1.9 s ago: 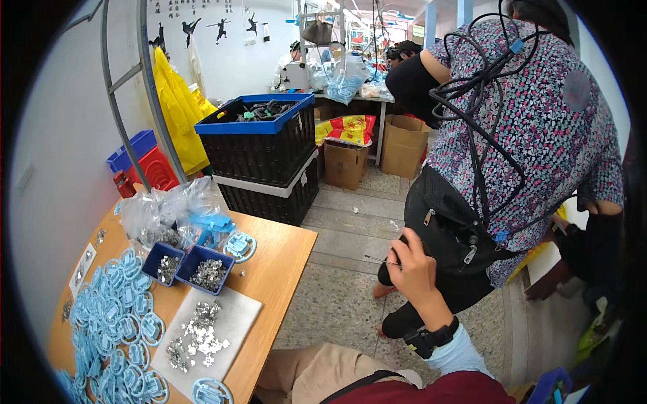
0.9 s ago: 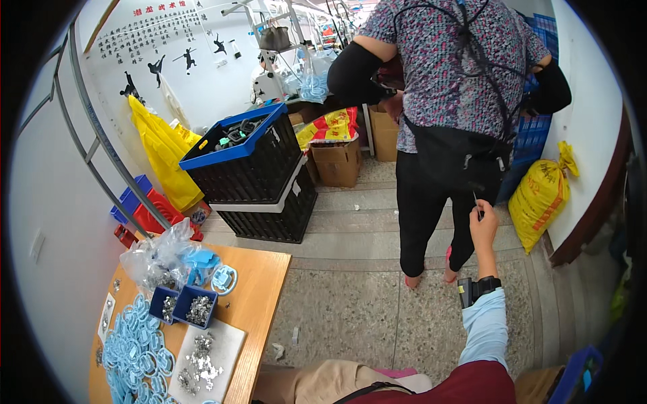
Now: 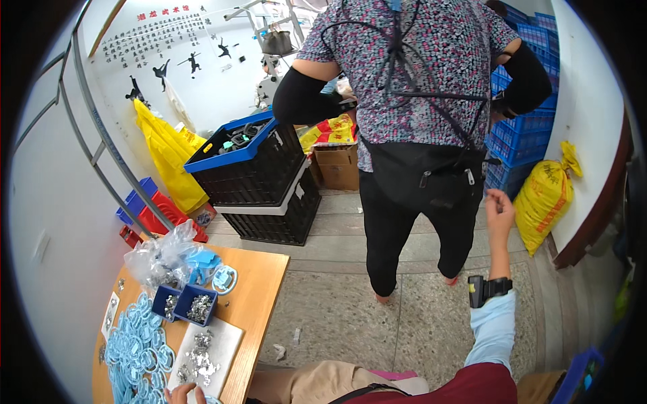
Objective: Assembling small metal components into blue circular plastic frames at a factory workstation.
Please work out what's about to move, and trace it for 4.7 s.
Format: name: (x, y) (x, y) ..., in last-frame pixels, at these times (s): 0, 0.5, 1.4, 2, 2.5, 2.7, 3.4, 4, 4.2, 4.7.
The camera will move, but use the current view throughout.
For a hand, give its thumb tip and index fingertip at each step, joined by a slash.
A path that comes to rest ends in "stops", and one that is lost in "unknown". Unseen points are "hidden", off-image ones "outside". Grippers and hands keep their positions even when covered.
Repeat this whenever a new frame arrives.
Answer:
thin metal pick tool: (497, 205) (425, 223) (403, 263) (387, 264) (383, 263) (382, 262) (396, 255) (405, 249) (409, 251) (385, 216)
black zippered waist bag: (427, 177) (400, 195) (384, 219) (361, 218) (357, 219) (356, 217) (377, 213) (383, 207) (381, 203) (387, 197)
left hand: (198, 389)/(193, 385) (247, 349)/(242, 345) (347, 246)/(343, 230) (369, 258)/(383, 229) (363, 249)/(385, 221) (364, 250)/(383, 223) (344, 222)/(336, 218) (324, 212)/(324, 210) (317, 204)/(314, 204) (344, 201)/(344, 184)
right hand: (486, 198)/(486, 190) (430, 216)/(431, 209) (414, 245)/(414, 242) (393, 250)/(395, 246) (388, 248)/(390, 245) (387, 248)/(389, 244) (394, 236)/(397, 238) (402, 234)/(406, 234) (404, 238)/(407, 236) (380, 218)/(383, 184)

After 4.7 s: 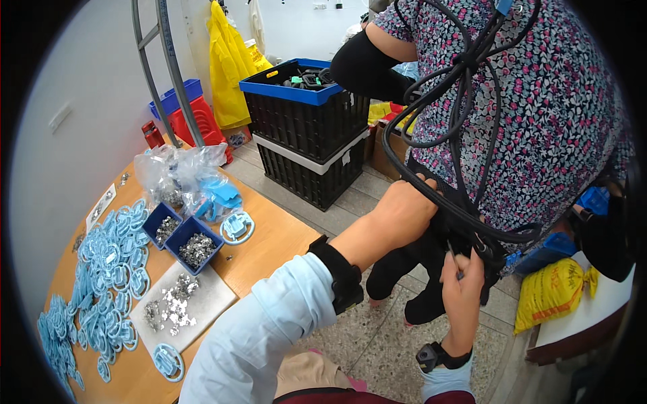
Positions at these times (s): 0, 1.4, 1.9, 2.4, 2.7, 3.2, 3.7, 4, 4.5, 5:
thin metal pick tool: (454, 259) (481, 264) (467, 282) (453, 287) (451, 288) (447, 293) (443, 298) (429, 286) (418, 236) (433, 226)
black zippered waist bag: (455, 230) (456, 229) (458, 224) (454, 231) (453, 227) (439, 232) (434, 236) (435, 230) (427, 227) (426, 229)
black box-shaped electronic device: hidden hidden hidden (435, 212) (432, 206) (413, 214) (406, 220) (407, 225) (418, 230) (429, 229)
left hand: (421, 218)/(430, 200) (430, 233)/(442, 219) (437, 230)/(443, 186) (432, 225)/(427, 198) (435, 215)/(432, 191) (418, 228)/(413, 187) (410, 232)/(409, 190) (414, 236)/(403, 197) (396, 271)/(398, 258) (403, 274)/(406, 266)
right hand: (448, 257)/(470, 224) (477, 246)/(478, 233) (470, 268)/(476, 253) (453, 270)/(460, 268) (449, 271)/(456, 268) (436, 280)/(441, 277) (434, 278)/(439, 275) (423, 271)/(426, 263) (420, 237)/(442, 216) (411, 230)/(442, 218)

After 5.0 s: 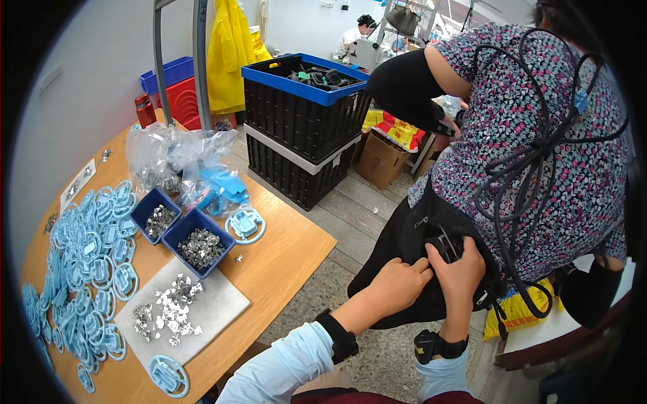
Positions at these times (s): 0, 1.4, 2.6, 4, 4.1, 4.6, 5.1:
thin metal pick tool: (450, 245) (504, 301) (431, 270) (400, 257) (399, 262) (462, 306) (487, 289)
black zippered waist bag: (443, 247) (453, 252) (436, 249) (448, 246) (453, 246) (456, 259) (458, 262)
black box-shaped electronic device: (446, 247) (470, 264) (430, 253) hidden hidden hidden hidden
left hand: (418, 284)/(422, 277) (413, 308)/(425, 295) (392, 225)/(396, 209) (405, 249)/(407, 244) (402, 247)/(410, 236) (414, 241)/(420, 233) (415, 244)/(419, 237)
right hand: (432, 247)/(456, 239) (475, 277)/(507, 261) (423, 267)/(444, 243) (415, 248)/(419, 233) (416, 249)/(418, 237) (461, 294)/(466, 283) (482, 280)/(482, 256)

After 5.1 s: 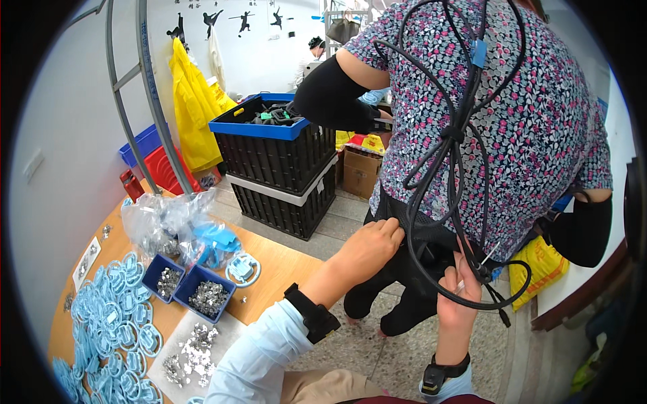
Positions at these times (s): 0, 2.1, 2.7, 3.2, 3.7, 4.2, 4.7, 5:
thin metal pick tool: (477, 268) hidden (439, 312) (340, 359) (253, 378) (235, 365) (224, 360) (239, 335)
black zippered waist bag: (430, 252) (456, 246) (445, 254) (424, 290) hidden hidden hidden hidden
left hand: (392, 246)/(394, 239) (420, 231)/(417, 245) (433, 284)/(429, 281) (394, 344)/(388, 326) outside outside/(196, 402) stops
right hand: (468, 261)/(463, 237) (468, 249)/(463, 226) (431, 303)/(426, 294) (371, 344)/(366, 340) (254, 376)/(242, 375) (235, 376)/(233, 375) (225, 371)/(224, 369) (234, 345)/(236, 344)

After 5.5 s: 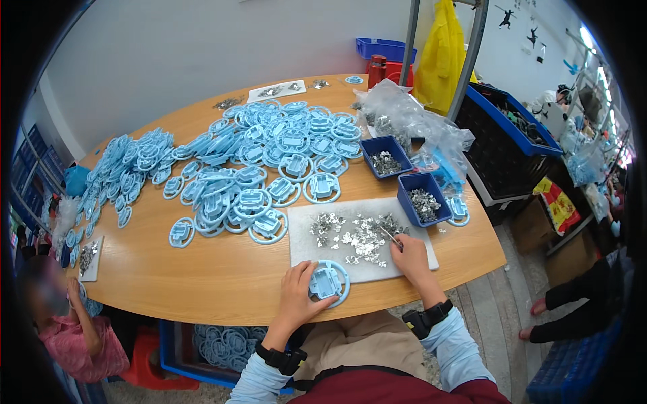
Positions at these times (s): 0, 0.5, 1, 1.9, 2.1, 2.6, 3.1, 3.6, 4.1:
thin metal pick tool: (392, 237) (402, 239) (395, 242) (341, 274) (330, 261) (330, 266) (327, 270) (349, 266) (344, 256)
left hand: (334, 298)/(314, 265) (335, 299)/(317, 269) (331, 297)/(315, 266) (332, 296)/(324, 282) (335, 292)/(316, 264) (335, 292)/(319, 263) (336, 293)/(319, 265) (342, 300)/(324, 269) (311, 285)/(323, 283)
right hand: (393, 244)/(395, 241) (399, 244)/(399, 239) (395, 244)/(395, 241) (336, 286)/(336, 278) (332, 272)/(331, 263) (331, 267)/(330, 263) (331, 275)/(329, 267) (336, 273)/(335, 258) (331, 281)/(331, 262)

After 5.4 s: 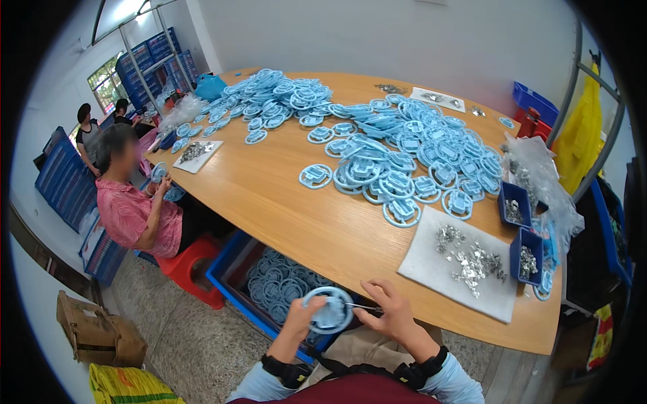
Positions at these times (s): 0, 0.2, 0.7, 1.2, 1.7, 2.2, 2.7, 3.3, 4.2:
thin metal pick tool: (365, 308) (382, 287) (412, 285) (405, 283) (437, 286) (456, 260) (455, 245) (457, 247) (426, 258)
light blue round plastic frame: (328, 310) (288, 290) hidden hidden hidden hidden hidden hidden hidden
light blue round plastic frame: (315, 176) (315, 176) (327, 177) (309, 200) (321, 228) (336, 239) (345, 249) (424, 280) (424, 282)
left hand: (325, 299)/(329, 299) (265, 277)/(257, 267) (323, 186)/(330, 173) (303, 206)/(298, 192) (325, 239)/(313, 214) (339, 254)/(337, 223) (350, 262)/(341, 232) (422, 296)/(427, 259) (423, 296)/(426, 265)
right hand: (359, 309)/(363, 287) (383, 285)/(384, 273) (409, 282)/(408, 277) (401, 282)/(401, 278) (429, 282)/(429, 279) (453, 261)/(452, 257) (452, 249)/(452, 249) (450, 249)/(449, 251) (431, 269)/(431, 266)

